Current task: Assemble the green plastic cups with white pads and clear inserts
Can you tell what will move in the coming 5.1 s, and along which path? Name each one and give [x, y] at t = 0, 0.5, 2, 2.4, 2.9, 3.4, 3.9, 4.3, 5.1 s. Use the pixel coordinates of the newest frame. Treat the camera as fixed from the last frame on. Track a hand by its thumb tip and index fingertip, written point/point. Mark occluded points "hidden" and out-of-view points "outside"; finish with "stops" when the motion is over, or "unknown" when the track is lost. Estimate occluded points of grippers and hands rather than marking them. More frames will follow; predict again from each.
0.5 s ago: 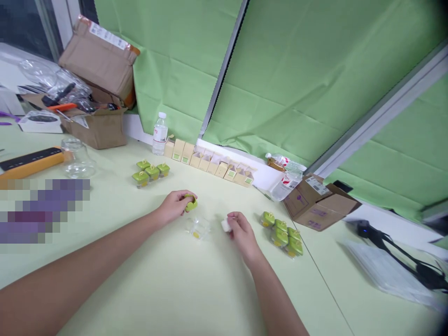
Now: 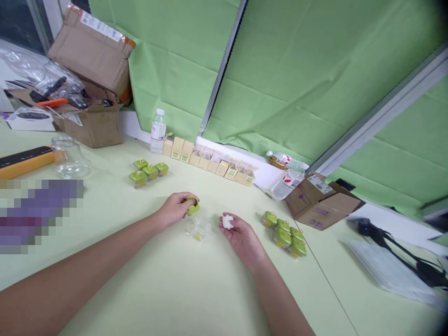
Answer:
white pad: [227, 222] [226, 224] [226, 226] [226, 227] [229, 229] [230, 236] [227, 234] [225, 233] [224, 234]
right hand: [230, 221]/[226, 215] [227, 225]/[221, 217] [229, 231]/[220, 219] [230, 231]/[221, 220] [231, 233]/[225, 226] [233, 241]/[224, 236] [232, 244]/[222, 233] [230, 240]/[221, 230] [226, 241]/[219, 231]

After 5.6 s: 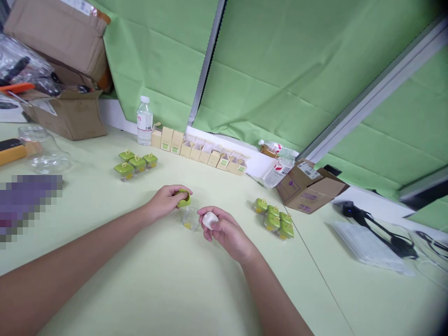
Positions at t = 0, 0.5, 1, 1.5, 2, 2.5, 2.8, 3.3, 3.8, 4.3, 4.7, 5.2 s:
right hand: [212, 227]/[202, 215] [212, 227]/[202, 217] [212, 230]/[205, 224] [210, 237]/[205, 230] [215, 242]/[202, 226] [208, 232]/[200, 221] [209, 233]/[200, 220] [212, 233]/[205, 227] [215, 236]/[208, 229] [216, 236]/[203, 224] [212, 234]/[202, 224] [211, 234]/[203, 223]

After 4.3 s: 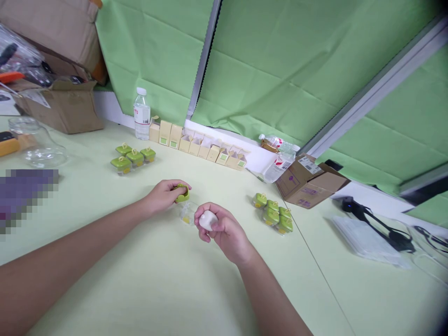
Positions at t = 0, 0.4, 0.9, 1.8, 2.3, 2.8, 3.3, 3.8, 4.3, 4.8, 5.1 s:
white pad: [208, 220] [207, 220] [207, 219] [208, 217] [212, 210] [211, 212] [211, 213] [210, 212] [211, 213] [212, 212] [213, 210]
right hand: [213, 229]/[201, 218] [210, 227]/[200, 218] [209, 227]/[201, 217] [210, 228]/[200, 213] [214, 216]/[206, 203] [212, 218]/[204, 207] [213, 220]/[204, 208] [212, 219]/[205, 208] [212, 222]/[205, 208] [213, 219]/[206, 206] [214, 215]/[209, 207]

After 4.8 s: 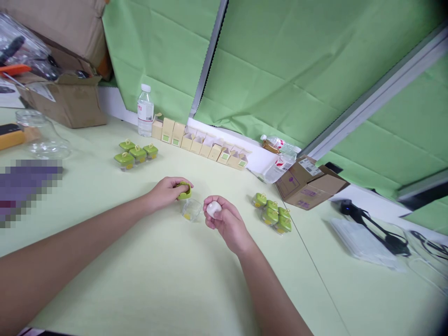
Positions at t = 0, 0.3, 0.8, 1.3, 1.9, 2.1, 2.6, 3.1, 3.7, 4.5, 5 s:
green plastic cup: [184, 192] [186, 192] [184, 193] [185, 192] [184, 192] [184, 193] [184, 193] [185, 193] [184, 193] [171, 193] [171, 193]
left hand: [191, 188]/[194, 189] [191, 188]/[194, 189] [190, 187]/[194, 190] [191, 188]/[194, 190] [191, 188]/[194, 190] [191, 188]/[194, 190] [191, 188]/[194, 190] [191, 188]/[194, 190] [191, 189]/[195, 190] [177, 182]/[181, 174] [29, 166]/[18, 142]
right hand: [214, 216]/[208, 203] [216, 213]/[210, 204] [217, 211]/[213, 206] [220, 211]/[215, 206] [221, 212]/[213, 200] [220, 208]/[212, 199] [217, 206]/[213, 200] [211, 208]/[208, 200] [208, 215]/[207, 202] [217, 205]/[215, 206] [216, 205]/[214, 206]

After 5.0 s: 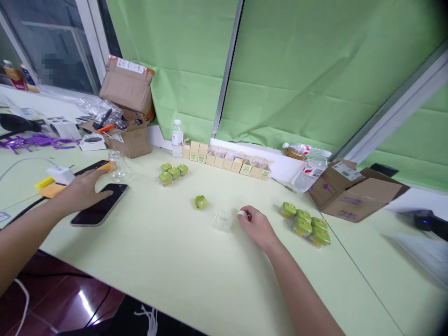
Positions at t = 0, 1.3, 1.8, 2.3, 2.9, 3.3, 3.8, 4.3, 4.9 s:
green plastic cup: [201, 202] [210, 198] [215, 207] [216, 208] [219, 208] [226, 208] [225, 214] [246, 208] [241, 233]
small yellow flower-shaped pin: hidden hidden hidden hidden [223, 208] [224, 204] [219, 201] [214, 199] [215, 211]
left hand: [114, 186]/[109, 171] [219, 203]/[222, 194] [223, 198]/[230, 205] [225, 200]/[232, 206] [216, 191]/[229, 196] [220, 206]/[227, 203] [219, 211]/[220, 212] [215, 200]/[212, 201] [215, 215]/[220, 203]
right hand: [241, 214]/[239, 215] [230, 215]/[226, 206] [227, 215]/[221, 212] [226, 217]/[221, 214] [227, 213]/[225, 214] [232, 209]/[231, 210] [222, 221]/[223, 204] [245, 214]/[245, 208] [247, 231]/[235, 216]

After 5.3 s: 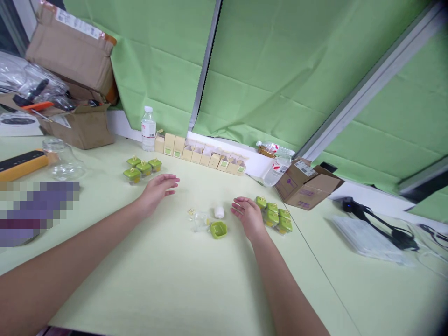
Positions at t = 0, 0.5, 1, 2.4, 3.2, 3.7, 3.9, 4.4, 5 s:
green plastic cup: [218, 230] [218, 230] [218, 230] [218, 230] [206, 225] [200, 215] [200, 215] [199, 219] [198, 219]
clear plastic insert: [201, 222] [201, 222] [201, 222] [196, 215] [191, 198] stops
small yellow flower-shaped pin: [190, 214] [190, 214] [192, 212] [221, 203] [218, 203] hidden hidden hidden hidden
left hand: [180, 182]/[178, 179] [179, 186]/[176, 185] [189, 208]/[175, 210] [195, 219]/[204, 203] [206, 234]/[208, 223] [203, 220]/[209, 215] [202, 220]/[210, 215] [200, 224]/[207, 221] [200, 224]/[208, 219]
right hand: [240, 203]/[239, 200] [241, 202]/[241, 200] [238, 202]/[237, 201] [222, 202]/[223, 202] [221, 203]/[220, 203] [210, 217]/[202, 222] [209, 216]/[202, 223] stops

